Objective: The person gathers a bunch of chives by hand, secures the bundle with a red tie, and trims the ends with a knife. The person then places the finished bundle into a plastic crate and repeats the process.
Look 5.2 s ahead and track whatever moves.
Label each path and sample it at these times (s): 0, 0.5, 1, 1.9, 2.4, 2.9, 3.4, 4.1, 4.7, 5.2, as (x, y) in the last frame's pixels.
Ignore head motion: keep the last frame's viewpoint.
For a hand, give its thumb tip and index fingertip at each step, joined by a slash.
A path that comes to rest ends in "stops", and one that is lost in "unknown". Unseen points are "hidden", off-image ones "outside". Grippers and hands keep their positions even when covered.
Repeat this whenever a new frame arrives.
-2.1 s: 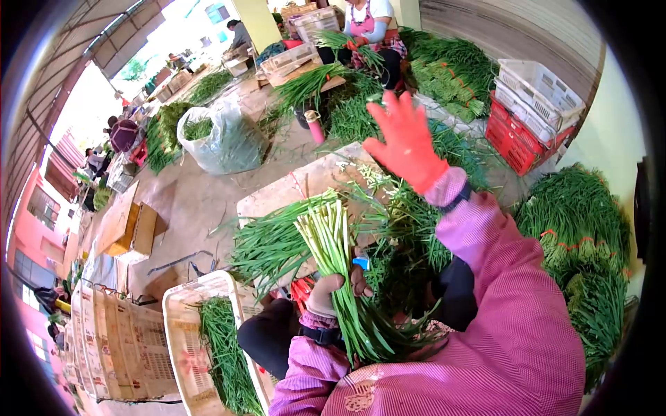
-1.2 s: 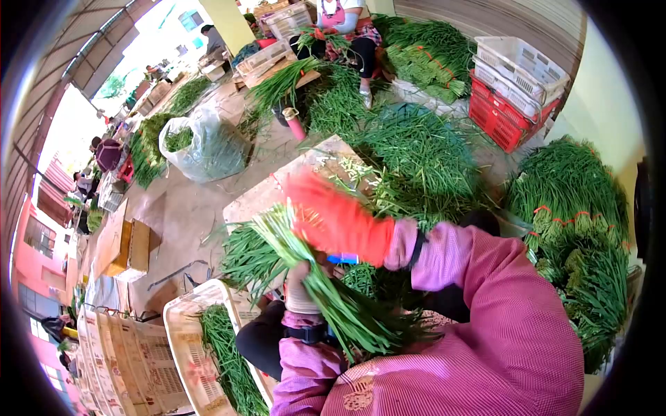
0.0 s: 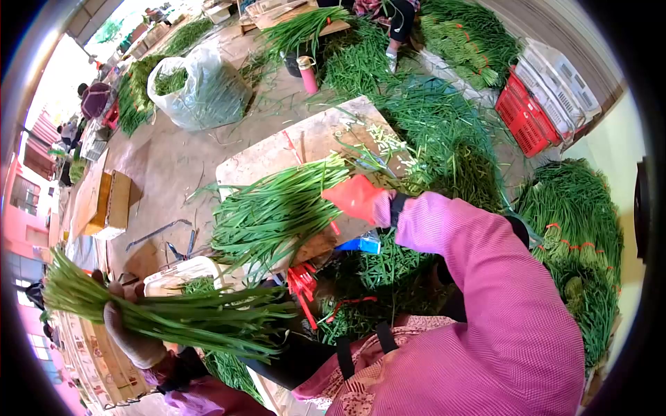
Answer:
bunch of chives: (156, 314) (228, 196) (264, 210) (270, 208) (271, 208) (262, 206) (283, 194) (280, 198) stops
red tie: (295, 151) (295, 151) (295, 151) (295, 151) (295, 151) (295, 151) (295, 151) (295, 151) (326, 215) (289, 151)
left hand: (109, 300)/(100, 270) (235, 192)/(225, 170) (288, 207)/(272, 187) (291, 209)/(273, 187) (290, 206)/(274, 188) (276, 203)/(264, 181) (312, 199)/(309, 169) (325, 217)/(308, 173) (315, 199)/(305, 165) (314, 205)/(307, 173)
right hand: (338, 198)/(337, 196) (336, 198)/(344, 195) (322, 170)/(334, 183) (349, 166)/(359, 174) (355, 171)/(357, 163) (419, 125)/(416, 116) (379, 193)/(377, 190) (332, 215)/(329, 220) (332, 216)/(329, 225) (325, 205)/(324, 219)

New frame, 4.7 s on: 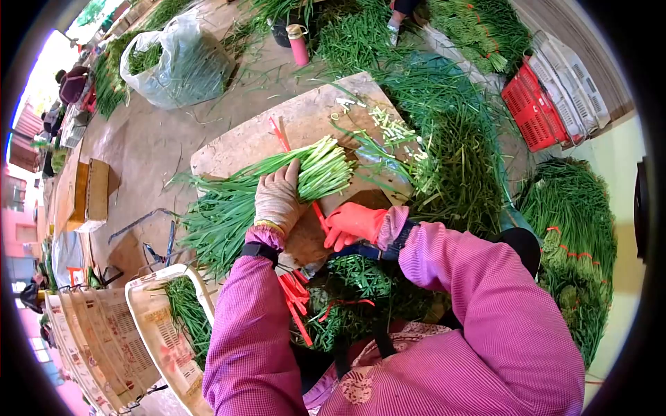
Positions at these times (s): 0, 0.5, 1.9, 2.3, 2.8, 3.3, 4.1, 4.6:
bunch of chives: (260, 196) (261, 199) (258, 230) (260, 228) (259, 224) (262, 228) (256, 231) (254, 229)
red tie: (319, 216) (275, 139) (311, 196) (316, 191) (314, 189) (317, 206) (312, 211) (316, 211)
left hand: (307, 198)/(295, 157) (306, 205)/(297, 167) (333, 222)/(306, 186) (332, 220)/(317, 185) (329, 220)/(312, 186) (332, 218)/(312, 186) (328, 228)/(307, 188) (326, 223)/(303, 190)
right hand: (328, 219)/(324, 227) (320, 208)/(318, 223) (312, 197)/(322, 197) (338, 167)/(331, 156) (316, 212)/(319, 208) (326, 189)/(326, 183) (323, 187)/(321, 166) (299, 205)/(304, 208)

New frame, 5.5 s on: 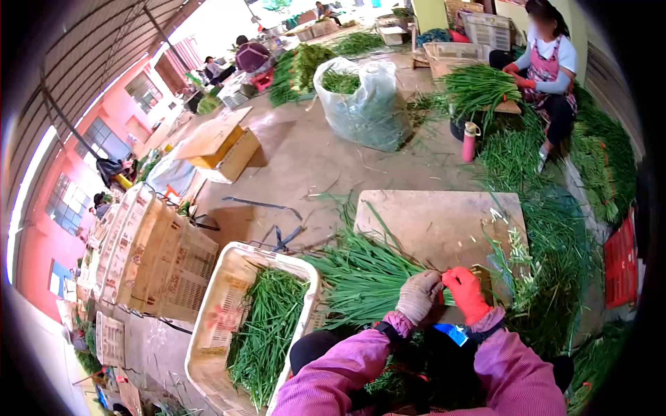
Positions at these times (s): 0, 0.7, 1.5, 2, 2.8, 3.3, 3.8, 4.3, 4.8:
bunch of chives: (385, 283) (385, 273) (383, 272) (379, 271) (396, 279) (388, 281) (393, 279) (392, 274) (432, 280)
red tie: (441, 283) (440, 285) (443, 270) (437, 276) (428, 285) hidden hidden hidden hidden
left hand: (442, 284)/(439, 279) (441, 271)/(437, 270) (443, 269)/(436, 269) (437, 279)/(436, 276) (456, 272)/(455, 274) (457, 282)/(456, 282) (446, 281)/(447, 277) (443, 271)/(444, 270) (442, 300)/(456, 260)
right hand: (445, 275)/(447, 275) (447, 266)/(451, 267) (438, 288)/(442, 290) (430, 289)/(433, 290) (483, 288)/(481, 280) (421, 281)/(421, 277) (449, 269)/(452, 267) (440, 307)/(445, 306) (490, 320)/(511, 294)

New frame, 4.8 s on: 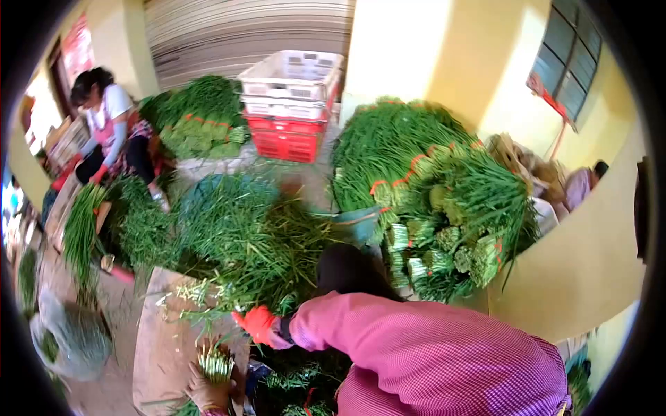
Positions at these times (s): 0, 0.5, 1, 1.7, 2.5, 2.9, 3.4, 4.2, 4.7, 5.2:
bunch of chives: (203, 390) (203, 395) (198, 415) (201, 415) (202, 414) outside outside outside outside outside
red tie: hidden hidden hidden hidden hidden (211, 389) (184, 395) outside outside outside
cleaver knife: hidden hidden (224, 360) (226, 372) (213, 360) (204, 296) (220, 327) hidden hidden hidden
left hand: (225, 383)/(188, 364) (218, 375)/(193, 359) (229, 380)/(198, 368) (218, 375)/(201, 367) (217, 375)/(201, 369) (231, 393)/(183, 381) (196, 395)/(169, 392) outside outside outside
right hand: (253, 338)/(232, 312) (231, 327)/(230, 326) (249, 367)/(242, 354) (248, 381)/(250, 372) (232, 369)/(236, 362) (232, 315)/(236, 306) (265, 337)/(265, 328) (113, 363)/(120, 361) outside outside

